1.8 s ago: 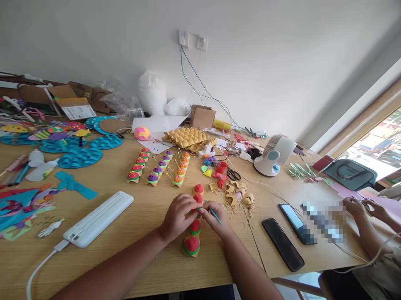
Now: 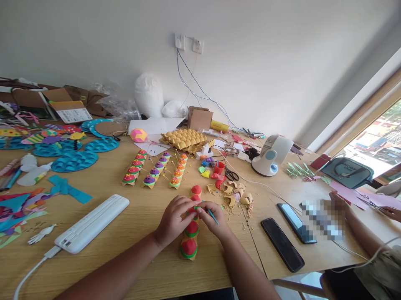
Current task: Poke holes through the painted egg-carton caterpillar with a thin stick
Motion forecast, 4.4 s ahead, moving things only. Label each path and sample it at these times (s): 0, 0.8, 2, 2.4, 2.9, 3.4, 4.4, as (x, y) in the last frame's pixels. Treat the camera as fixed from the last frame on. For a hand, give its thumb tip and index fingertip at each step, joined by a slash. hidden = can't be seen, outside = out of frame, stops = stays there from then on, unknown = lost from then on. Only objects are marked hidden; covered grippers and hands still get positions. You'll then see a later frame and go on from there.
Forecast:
thin teal stick: (213, 217) (213, 214) (211, 216) (212, 215) (210, 215) (210, 217) (208, 208)

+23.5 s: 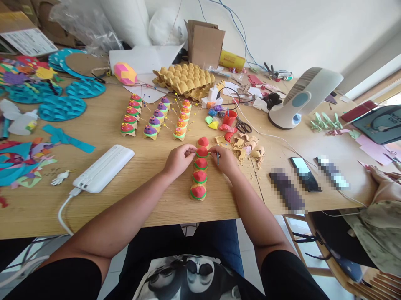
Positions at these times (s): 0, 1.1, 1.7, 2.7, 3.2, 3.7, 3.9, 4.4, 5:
thin teal stick: (218, 159) (218, 160) (217, 160) (217, 160) (217, 159) (218, 158) (221, 158) (225, 152) (224, 152)
right hand: (213, 154)/(207, 152) (211, 154)/(206, 152) (211, 154)/(207, 153) (211, 155)/(206, 154) (215, 155)/(210, 153) (211, 156)/(212, 157) (210, 155)/(214, 156) (213, 149)/(218, 149) (212, 148)/(218, 151)

